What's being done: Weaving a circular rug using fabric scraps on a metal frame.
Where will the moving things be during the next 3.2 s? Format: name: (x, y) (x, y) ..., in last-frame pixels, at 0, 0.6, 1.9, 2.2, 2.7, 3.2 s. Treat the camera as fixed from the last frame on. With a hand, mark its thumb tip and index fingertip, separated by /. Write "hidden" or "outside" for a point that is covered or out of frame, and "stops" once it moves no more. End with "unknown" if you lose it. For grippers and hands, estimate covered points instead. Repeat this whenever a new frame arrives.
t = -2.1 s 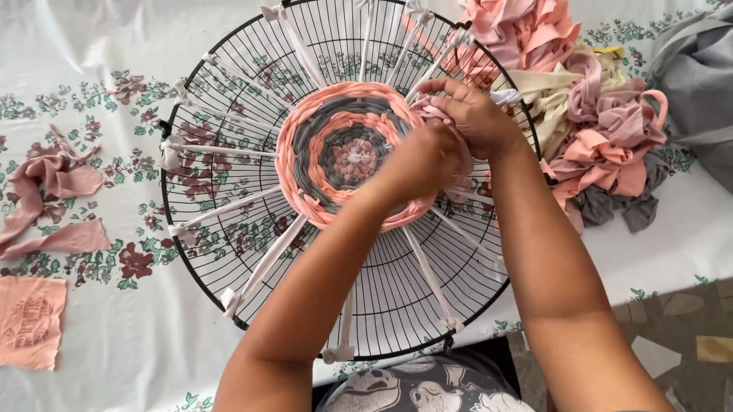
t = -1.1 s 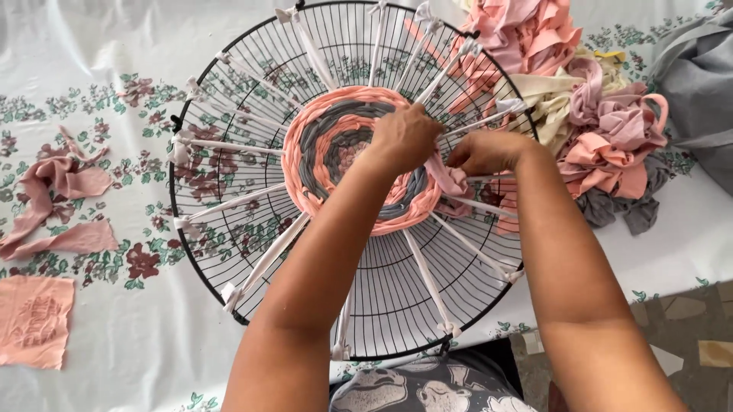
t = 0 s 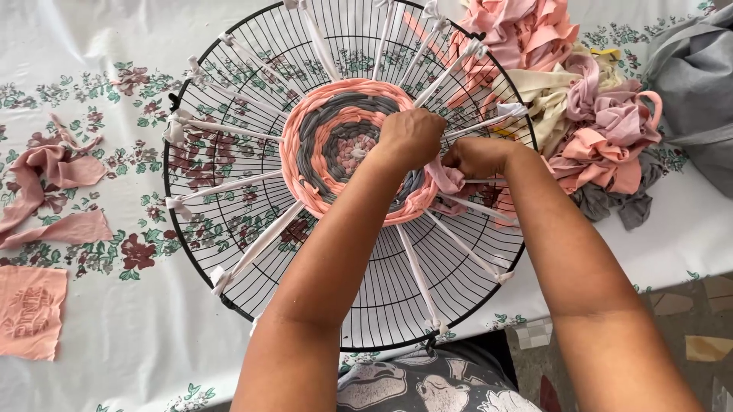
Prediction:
long mauve-pink fabric strip: (446, 176) (446, 173) (443, 126) (473, 69) (460, 93) (455, 83)
left hand: (432, 132)/(430, 138) (431, 140)/(436, 142) (444, 156)/(437, 140) (450, 149)/(435, 148) (447, 152)/(435, 149) (433, 158)/(433, 154)
right hand: (456, 184)/(448, 183) (456, 170)/(462, 168) (456, 150)/(454, 160) (503, 53)/(499, 57) (461, 141)/(492, 162) (451, 84)/(443, 89)

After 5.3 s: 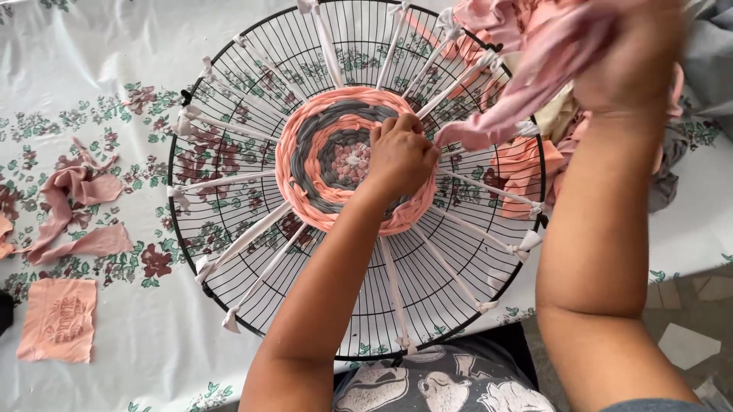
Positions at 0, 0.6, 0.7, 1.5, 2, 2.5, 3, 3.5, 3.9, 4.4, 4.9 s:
long mauve-pink fabric strip: (534, 84) (460, 143) (463, 122) (473, 161) (459, 144) (459, 144) (425, 93) (391, 99) (405, 81) (442, 77) (423, 98)
left hand: (437, 150)/(430, 151) (440, 143)/(428, 147) (446, 139)/(431, 143) (448, 156)/(439, 147) (446, 152)/(440, 148) (444, 154)/(439, 147) (446, 160)/(441, 137) (439, 175)/(444, 138) (435, 172)/(434, 169) (437, 174)/(435, 167) (438, 177)/(434, 177)
right hand: (556, 15)/(547, 18) (466, 134)/(462, 132) (469, 111)/(457, 105) (482, 158)/(475, 152) (455, 149)/(466, 132) (457, 149)/(453, 134) (427, 91)/(420, 79) (390, 98)/(386, 85) (408, 47)/(406, 48) (474, 19)/(466, 24) (428, 76)/(424, 82)

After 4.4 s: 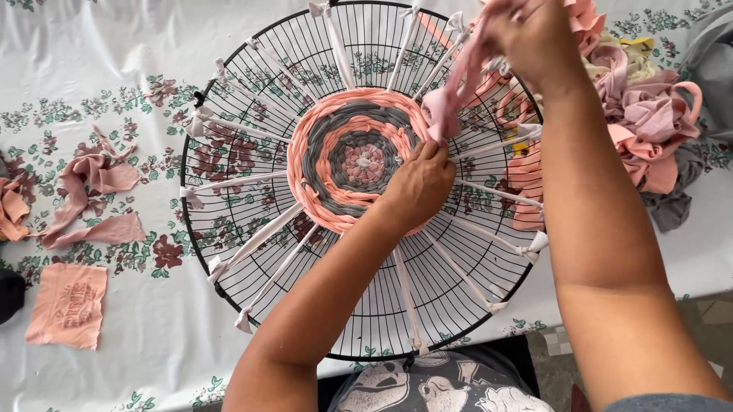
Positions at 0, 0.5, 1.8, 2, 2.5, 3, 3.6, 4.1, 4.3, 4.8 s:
long mauve-pink fabric strip: (458, 80) (438, 101) (295, 44) (323, 103) (354, 54) (345, 86) (345, 89) (335, 93) (428, 78) (409, 55)
left hand: (448, 176)/(446, 169) (449, 179)/(445, 179) (450, 184)/(450, 177) (449, 187)/(443, 189) (451, 190)/(445, 192) (450, 185)/(446, 186) (406, 93)/(420, 76) (429, 88)/(414, 82) (418, 65)/(408, 73) (381, 13)/(381, 21)
right hand: (494, 24)/(485, 29) (444, 79)/(439, 85) (254, 3)/(244, 14) (338, 53)/(342, 39) (397, 28)/(393, 32) (412, 78)/(406, 64) (463, 164)/(458, 163) (458, 143)/(452, 146) (457, 140)/(453, 148) (453, 149)/(456, 166)

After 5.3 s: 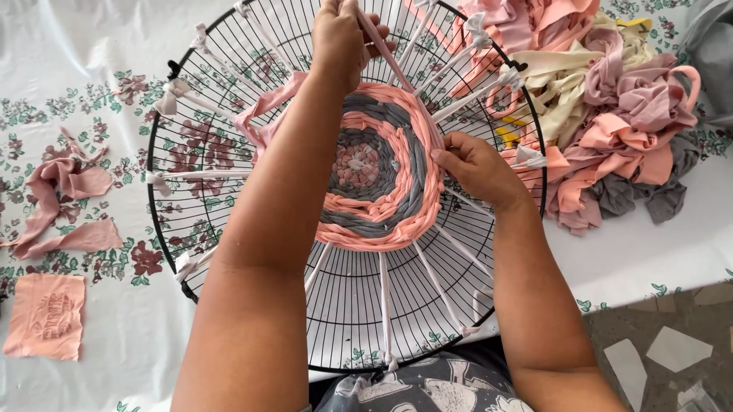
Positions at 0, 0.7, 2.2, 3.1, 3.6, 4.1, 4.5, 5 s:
long mauve-pink fabric strip: (384, 51) (376, 49) (251, 39) (340, 45) (338, 47) (311, 62) (281, 80) (270, 83)
left hand: outside/(359, 2) (363, 8)/(368, 22) (225, 25)/(224, 20) (317, 74)/(322, 79) (316, 80)/(316, 67) (272, 47)/(277, 45) (276, 97)/(264, 100) (242, 127)/(242, 143)
right hand: (438, 157)/(436, 162) (399, 96)/(400, 76) (353, 71)/(353, 71) (361, 43)/(356, 57) (340, 76)/(344, 79) (343, 70)/(330, 69) (340, 81)/(336, 79) (342, 79)/(335, 79)

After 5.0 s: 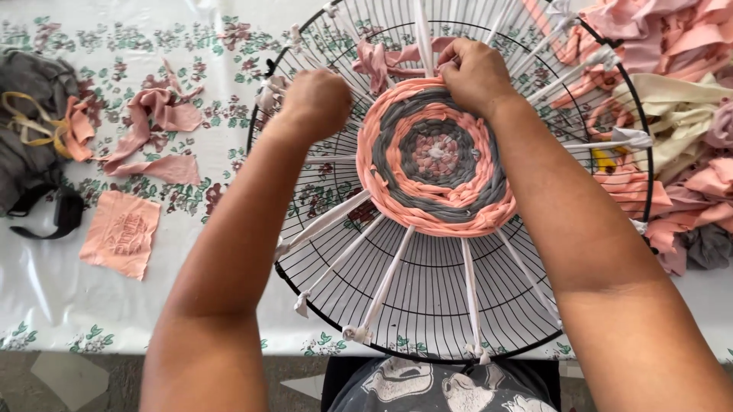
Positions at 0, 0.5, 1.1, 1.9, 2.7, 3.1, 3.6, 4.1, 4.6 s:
long mauve-pink fabric strip: (378, 59) (378, 59) (381, 67) (360, 124) (369, 95) (343, 92) (325, 77) (322, 86) (366, 96)
left hand: (339, 99)/(335, 115) (371, 101)/(361, 94) (367, 96)/(367, 100) (345, 151)/(316, 124) (356, 94)/(331, 83) (320, 94)/(307, 110) (260, 74)/(259, 99) (265, 71)/(278, 75) (347, 106)/(340, 90)
right hand: (448, 72)/(441, 71) (446, 72)/(432, 69) (444, 75)/(430, 70) (451, 73)/(449, 52) (476, 83)/(477, 90) (476, 87)/(480, 93) (475, 82)/(490, 103) stops

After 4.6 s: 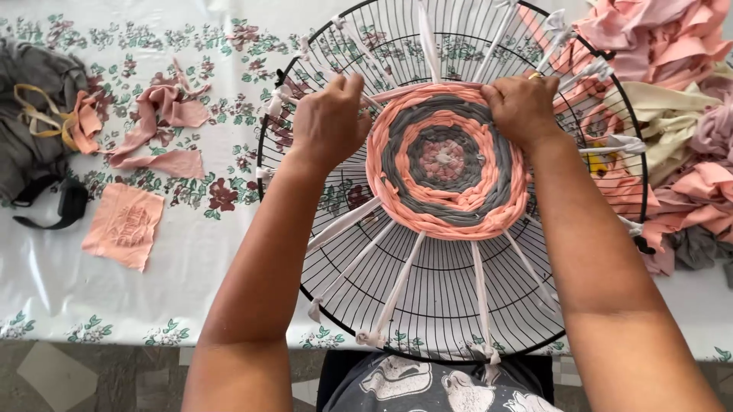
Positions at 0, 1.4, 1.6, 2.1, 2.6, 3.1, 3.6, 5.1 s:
long mauve-pink fabric strip: (376, 97) (376, 116) (343, 115) (350, 123) (348, 132) (373, 174) (387, 184) (380, 236)
left hand: (356, 107)/(349, 90) (370, 123)/(358, 120) (365, 125)/(351, 139) (353, 157)/(354, 162) (362, 163)/(361, 168) (363, 151)/(367, 155) (362, 146)/(365, 144) (361, 135)/(363, 135)
right hand: (483, 85)/(495, 106) (505, 108)/(512, 110) (506, 109)/(510, 109) (400, 166)/(401, 161) (353, 188)/(373, 185) (386, 179)/(391, 179) (410, 191)/(392, 171) (392, 323)/(400, 312)

